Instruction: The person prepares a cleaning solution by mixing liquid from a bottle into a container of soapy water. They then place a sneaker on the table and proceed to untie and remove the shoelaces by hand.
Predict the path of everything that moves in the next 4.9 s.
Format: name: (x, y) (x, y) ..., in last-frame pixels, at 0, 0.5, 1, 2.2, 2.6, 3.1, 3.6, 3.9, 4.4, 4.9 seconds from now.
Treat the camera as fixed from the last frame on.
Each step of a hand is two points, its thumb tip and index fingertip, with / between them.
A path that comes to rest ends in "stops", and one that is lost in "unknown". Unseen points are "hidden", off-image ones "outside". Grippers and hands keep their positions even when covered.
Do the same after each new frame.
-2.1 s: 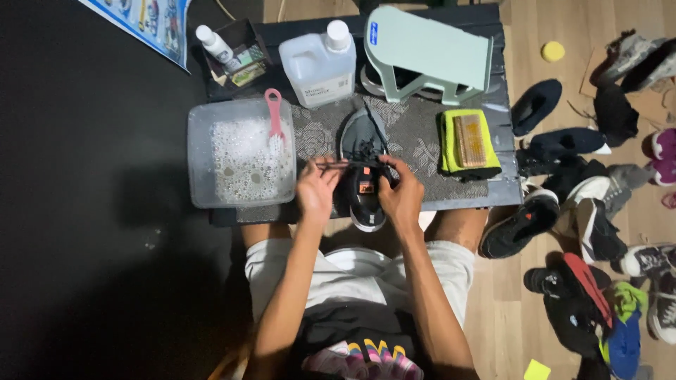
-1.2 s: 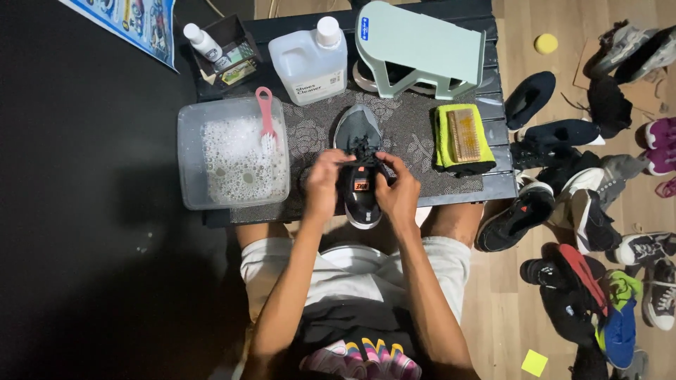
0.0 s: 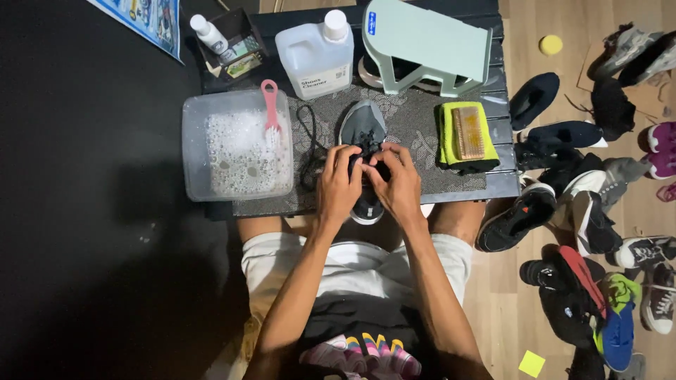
black shoelace: (315, 146) (315, 145) (370, 153) (372, 154) (364, 154) (367, 149) (369, 147) (367, 147) (361, 152) (365, 144)
left hand: (359, 160)/(360, 149) (354, 161)/(354, 154) (352, 163)/(352, 156) (348, 164)/(350, 157) (350, 166)/(351, 159) (355, 170)/(367, 152) (359, 166)/(365, 159) (357, 173)/(375, 156) (348, 176)/(354, 179) (377, 172)/(378, 158)
right hand: (365, 167)/(374, 164) (372, 162)/(375, 145) (420, 149)/(416, 152) (394, 166)/(412, 123) (368, 160)/(371, 161) (372, 166)/(417, 134) (392, 157)/(390, 149) (391, 159)/(391, 150) (395, 154)/(393, 149) (385, 157)/(385, 151)

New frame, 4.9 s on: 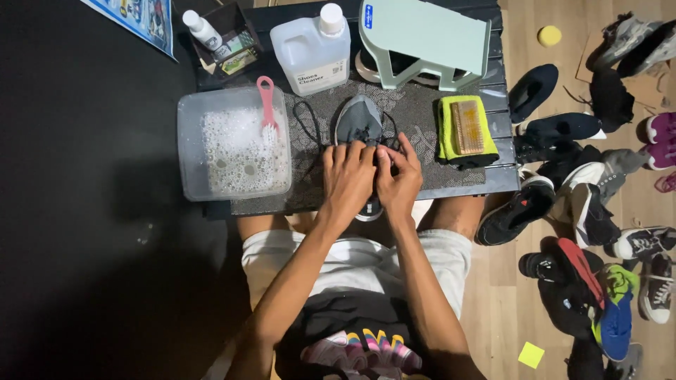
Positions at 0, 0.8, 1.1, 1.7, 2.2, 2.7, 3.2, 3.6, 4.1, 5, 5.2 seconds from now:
grey and black sneaker: (361, 148) (363, 155) (363, 157) (361, 156) (360, 159) (361, 156) (360, 155) (358, 152) (359, 155) (359, 159) (366, 163)
black shoelace: (359, 138) (354, 150) (342, 169) (338, 166) (331, 164) (357, 145) (356, 144) (352, 143) (361, 137) (389, 150) (398, 157)
left hand: (373, 166)/(373, 152) (355, 171)/(348, 167) (307, 193)/(316, 210) (316, 220)/(316, 210) (308, 237)/(299, 251) (353, 176)/(338, 171) (341, 162)/(336, 158) (345, 163)/(341, 149) (338, 156)/(334, 154) (344, 157)/(340, 156) (346, 157)/(344, 156)
right hand: (380, 151)/(380, 144) (379, 150)/(380, 146) (378, 150)/(379, 148) (383, 148)/(381, 144) (384, 154)/(375, 141) (367, 159)/(372, 154) (374, 154)/(377, 162) (352, 159)/(360, 153) (384, 154)/(383, 159) (437, 159)/(420, 164) (477, 151)/(444, 162)

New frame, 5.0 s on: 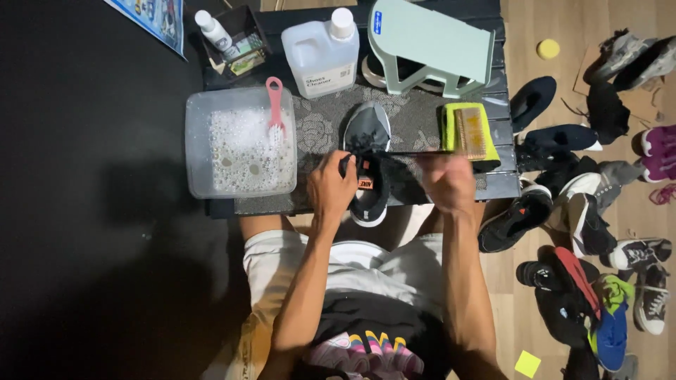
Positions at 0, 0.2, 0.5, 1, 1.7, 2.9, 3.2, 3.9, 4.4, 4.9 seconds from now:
black shoelace: (399, 153) (407, 161) (409, 161) (406, 167) (395, 137) (389, 149) (387, 147) (365, 149) (363, 154) (339, 154)
left hand: (353, 159)/(349, 158) (355, 160)/(353, 159) (349, 160)/(347, 159) (348, 161)/(345, 160) (368, 164)/(350, 161) (347, 167)/(348, 171) (348, 175)/(364, 165) (331, 156)/(327, 149) (324, 129)/(328, 167) (293, 144)/(296, 170)
right hand: (447, 163)/(430, 168) (486, 157)/(453, 166) (494, 187)/(500, 187) (506, 195)/(528, 177) (393, 165)/(424, 151) (384, 163)/(387, 145) (385, 162)/(385, 149) (390, 161)/(392, 151) (397, 166)/(397, 153) (401, 167)/(398, 152)

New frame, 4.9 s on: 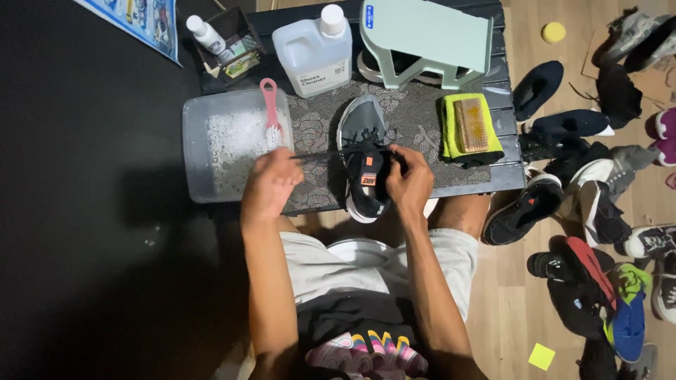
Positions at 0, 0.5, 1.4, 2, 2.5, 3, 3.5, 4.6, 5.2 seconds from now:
black shoelace: (330, 154) (291, 153) (339, 129) (350, 144) (352, 143) (352, 144) (353, 143) (418, 134) (427, 147)
left hand: (283, 147)/(288, 172) (213, 154)/(226, 161) (356, 147)/(336, 118) (336, 173)/(341, 166) (343, 169)/(344, 166) (352, 174)/(345, 170) (348, 173)/(342, 169) (349, 162)/(351, 149) (366, 170)/(353, 162)
right hand: (395, 164)/(392, 149) (396, 164)/(391, 148) (378, 169)/(362, 134) (365, 163)/(367, 158) (358, 159)/(367, 154) (369, 158)/(368, 155) (370, 150)/(367, 147) (456, 123)/(451, 122) (370, 171)/(367, 143)

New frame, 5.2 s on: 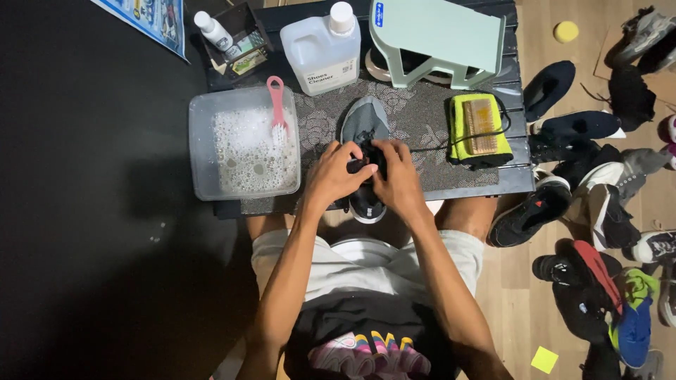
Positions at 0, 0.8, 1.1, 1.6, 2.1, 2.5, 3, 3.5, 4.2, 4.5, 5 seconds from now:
black shoelace: (433, 148) (427, 143) (430, 143) (423, 144) (426, 142) (423, 141) (415, 142) (420, 143) (394, 138) (417, 145) (419, 147)
left hand: (371, 169)/(358, 161) (339, 148)/(349, 154) (345, 156)/(360, 166) (305, 134)/(313, 131) (340, 154)/(340, 146) (338, 154)/(345, 145) stops
right hand: (375, 170)/(373, 141) (376, 170)/(369, 154) (373, 170)/(368, 154) (375, 167)/(371, 151) (368, 161)/(382, 158) (362, 159)/(357, 138) (387, 141)/(381, 141) (351, 157)/(351, 139) (380, 140)/(402, 100) (350, 152)/(355, 148) (357, 150)/(363, 120)

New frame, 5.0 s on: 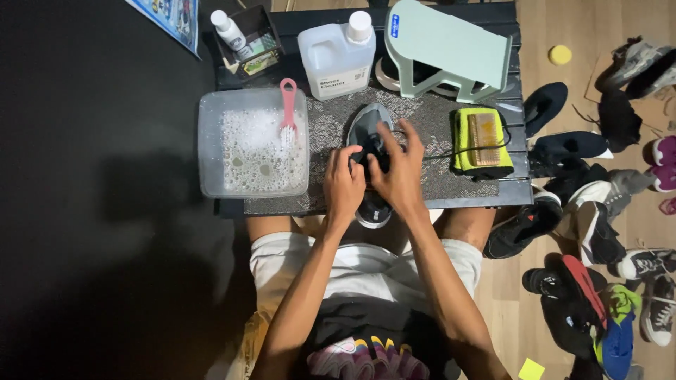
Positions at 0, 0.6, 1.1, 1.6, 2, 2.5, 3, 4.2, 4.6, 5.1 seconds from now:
black shoelace: (433, 155) (431, 154) (430, 157) (438, 159) (434, 158) (423, 158) (418, 162) (419, 156) (422, 157) (431, 157)
left hand: (352, 163)/(361, 150) (356, 164)/(363, 152) (372, 152)/(366, 153) (356, 158)/(364, 151) (360, 158)/(367, 152) (358, 158)/(364, 152) (359, 158)/(365, 152) (374, 166)/(373, 156) (365, 158)/(366, 155) (370, 158)/(377, 150)
right hand: (370, 155)/(379, 126) (381, 146)/(378, 149) (370, 152)/(372, 150) (371, 153)/(383, 136) (368, 154)/(373, 155) (365, 159)/(372, 154) (383, 149)/(387, 152) (386, 148)/(387, 147) (402, 145)/(399, 141) (422, 153)/(421, 143)

